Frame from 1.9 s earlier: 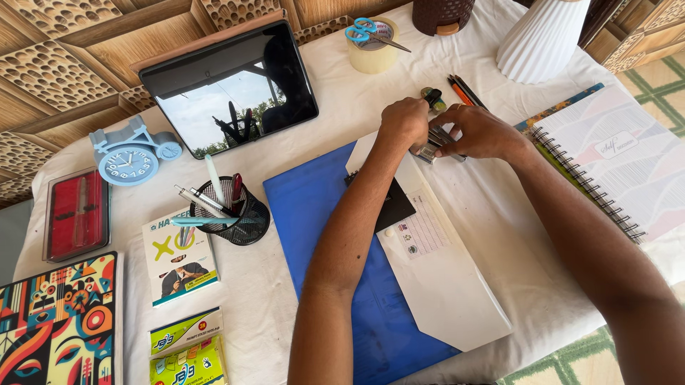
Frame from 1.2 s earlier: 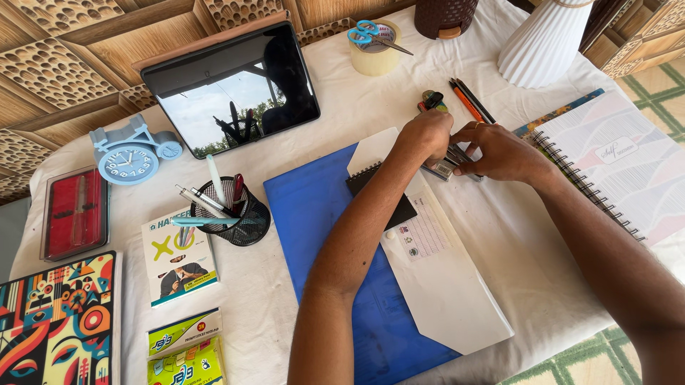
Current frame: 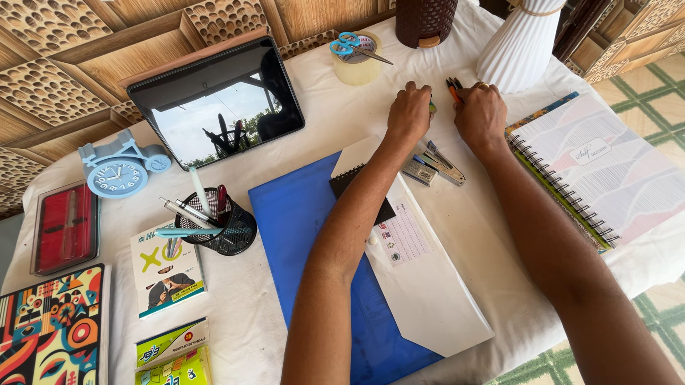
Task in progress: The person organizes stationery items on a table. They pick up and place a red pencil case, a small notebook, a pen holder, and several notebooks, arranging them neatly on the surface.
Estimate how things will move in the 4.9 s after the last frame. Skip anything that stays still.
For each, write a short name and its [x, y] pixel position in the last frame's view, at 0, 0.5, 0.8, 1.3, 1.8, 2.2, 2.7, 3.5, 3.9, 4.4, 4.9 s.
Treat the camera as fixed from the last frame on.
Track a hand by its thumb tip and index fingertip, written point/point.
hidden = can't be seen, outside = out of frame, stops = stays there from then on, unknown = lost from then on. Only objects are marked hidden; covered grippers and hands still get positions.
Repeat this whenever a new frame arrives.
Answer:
stapler with staple boxes: [433, 166] [433, 166] [433, 167] [414, 154] [394, 132] [379, 117] [358, 116] [346, 111] [342, 114] [342, 128] [342, 128]
blue folder with white flap: [365, 262] [365, 262] [365, 262] [365, 262] [365, 262] [365, 262] [365, 262] [365, 262] [365, 262] [342, 279] [344, 277]
orange and black pencils: [457, 94] [452, 90] [458, 111] stops
small bunch of erasers and sharpeners: [430, 106] [425, 105] [415, 107] stops
left hand: [428, 116]/[424, 99] [419, 131]/[417, 111] [412, 187]/[413, 158] [394, 153]/[397, 143] [382, 143]/[381, 128] [369, 130]/[365, 117] [347, 123]/[343, 111] [334, 117]/[332, 109] [332, 129]/[324, 115] [313, 174]/[301, 168] [323, 177]/[306, 170]
right hand: [458, 107]/[459, 94] [443, 114]/[446, 103] [432, 194]/[429, 146] [409, 174]/[407, 141] [391, 150]/[394, 135] [379, 142]/[378, 124] [358, 134]/[352, 109] [346, 128]/[338, 102] [346, 129]/[344, 96] [377, 173]/[371, 158] [373, 188]/[376, 166]

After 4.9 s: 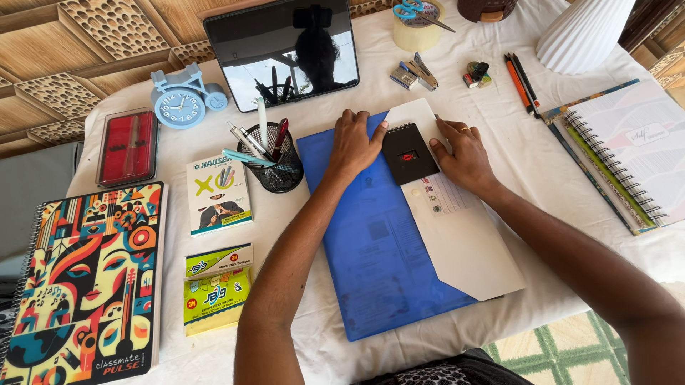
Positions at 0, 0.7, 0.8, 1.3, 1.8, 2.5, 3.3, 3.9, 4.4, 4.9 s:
left hand: [384, 125]/[367, 118] [381, 138]/[373, 121] [379, 139]/[371, 122] [377, 143]/[368, 125] [375, 143]/[366, 125] [374, 144]/[364, 125] [391, 172]/[377, 158] [391, 166]/[379, 135] [387, 168]/[376, 139] [390, 174]/[378, 138]
right hand: [434, 141]/[440, 121] [439, 151]/[446, 131] [438, 153]/[444, 132] [436, 157]/[442, 135] [434, 158]/[439, 135] [433, 156]/[438, 131] [415, 166]/[427, 159] [427, 157]/[428, 152] [428, 158]/[428, 153] [428, 154]/[429, 147]

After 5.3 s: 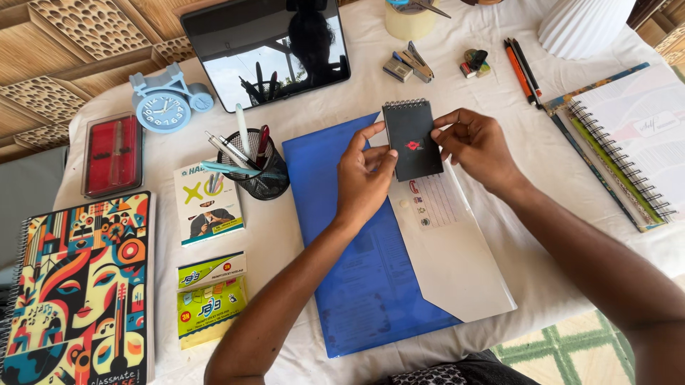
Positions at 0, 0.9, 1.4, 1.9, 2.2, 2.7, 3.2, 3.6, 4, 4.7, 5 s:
small black spiral notepad: [413, 141] outside outside [613, 117] stops
left hand: [396, 153]/[385, 124] [651, 129]/[634, 103] [674, 120]/[641, 107] [557, 117]/[555, 86] [407, 151]/[417, 133] [396, 194]/[386, 164] stops
right hand: [436, 135]/[434, 129] outside outside [584, 76]/[586, 66] [444, 151]/[445, 128] [407, 160]/[407, 137] stops

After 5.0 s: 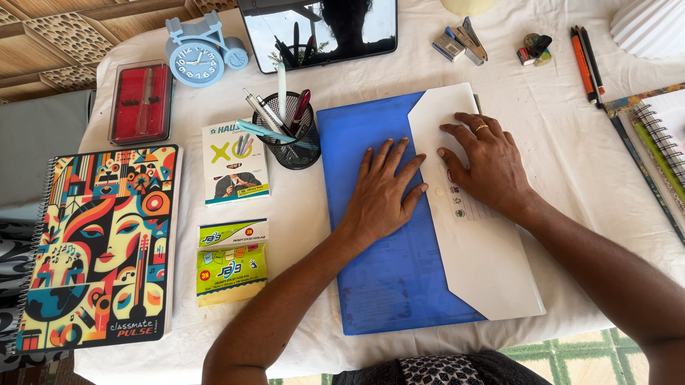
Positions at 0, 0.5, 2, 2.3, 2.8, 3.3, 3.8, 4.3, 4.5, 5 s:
blue folder with white flap: [423, 203] [423, 203] [412, 206] [415, 206] [439, 182] [464, 170] [452, 177] [439, 185] [424, 194] [424, 196]
left hand: [425, 186]/[420, 156] [424, 187]/[419, 155] [416, 193]/[414, 167] [418, 195]/[417, 164] [381, 197]/[364, 154] [379, 199]/[358, 157] [368, 183]/[352, 156] [360, 184]/[349, 158] [350, 192]/[344, 171] [355, 196]/[344, 180]
right hand: [443, 154]/[447, 129] [443, 155]/[447, 128] [478, 132]/[477, 127] [475, 133]/[476, 119] [505, 112]/[506, 94] [510, 110]/[529, 93] [496, 119]/[519, 96] [481, 127]/[501, 105] [467, 134]/[483, 112] [471, 142]/[488, 113]

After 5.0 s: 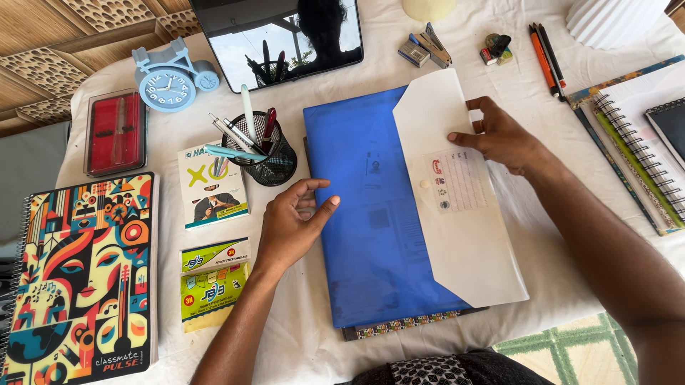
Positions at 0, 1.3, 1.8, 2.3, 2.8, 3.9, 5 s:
blue folder with white flap: [408, 196] [475, 187] [489, 187] [511, 184] [516, 184] stops
purple attendance register book: [405, 324] [405, 324] [405, 324] [405, 324] [385, 215] [384, 223] [379, 228]
left hand: [337, 201]/[326, 185] [373, 199]/[361, 163] [374, 197]/[364, 167] [377, 197]/[366, 167] [366, 205]/[333, 165] [325, 178]/[309, 164] [325, 213]/[320, 188]
right hand: [447, 139]/[462, 110] [381, 203]/[378, 180] [400, 201]/[400, 185] [427, 198]/[423, 182] [430, 200]/[418, 176] [428, 201]/[416, 178] [415, 209]/[414, 180]

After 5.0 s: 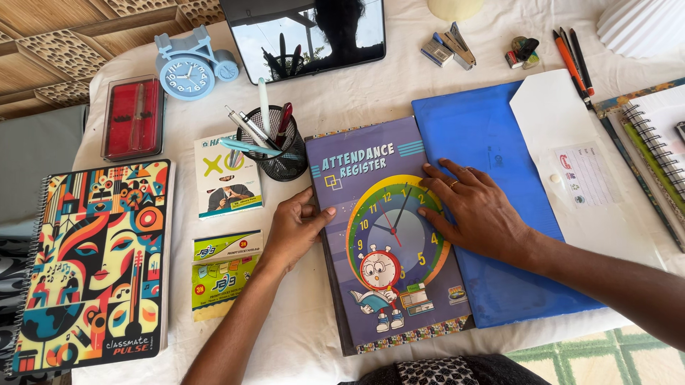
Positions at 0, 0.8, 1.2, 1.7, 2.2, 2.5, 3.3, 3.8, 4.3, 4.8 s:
purple attendance register book: [390, 230] [381, 226] [370, 229] [373, 232] [375, 220] [374, 209] stops
black mesh pen holder with pens: [275, 143] [275, 143] [275, 143] [275, 143] [275, 143] [275, 143] [275, 143] [270, 146] [269, 143] [347, 82]
left hand: [333, 210]/[329, 185] [344, 216]/[319, 182] [387, 359]/[387, 238] [380, 359]/[389, 250] [377, 342]/[390, 241] [379, 325]/[388, 227] [272, 199]/[241, 173] [272, 178]/[242, 143] [273, 175]/[244, 142] [346, 117]/[310, 71]
right hand: [426, 212]/[426, 182] [412, 223]/[407, 187] [416, 353]/[382, 262] [410, 352]/[383, 272] [410, 331]/[377, 261] [409, 315]/[376, 245] [358, 224]/[345, 186] [276, 179]/[272, 127] [276, 176]/[271, 127] [345, 113]/[350, 67]

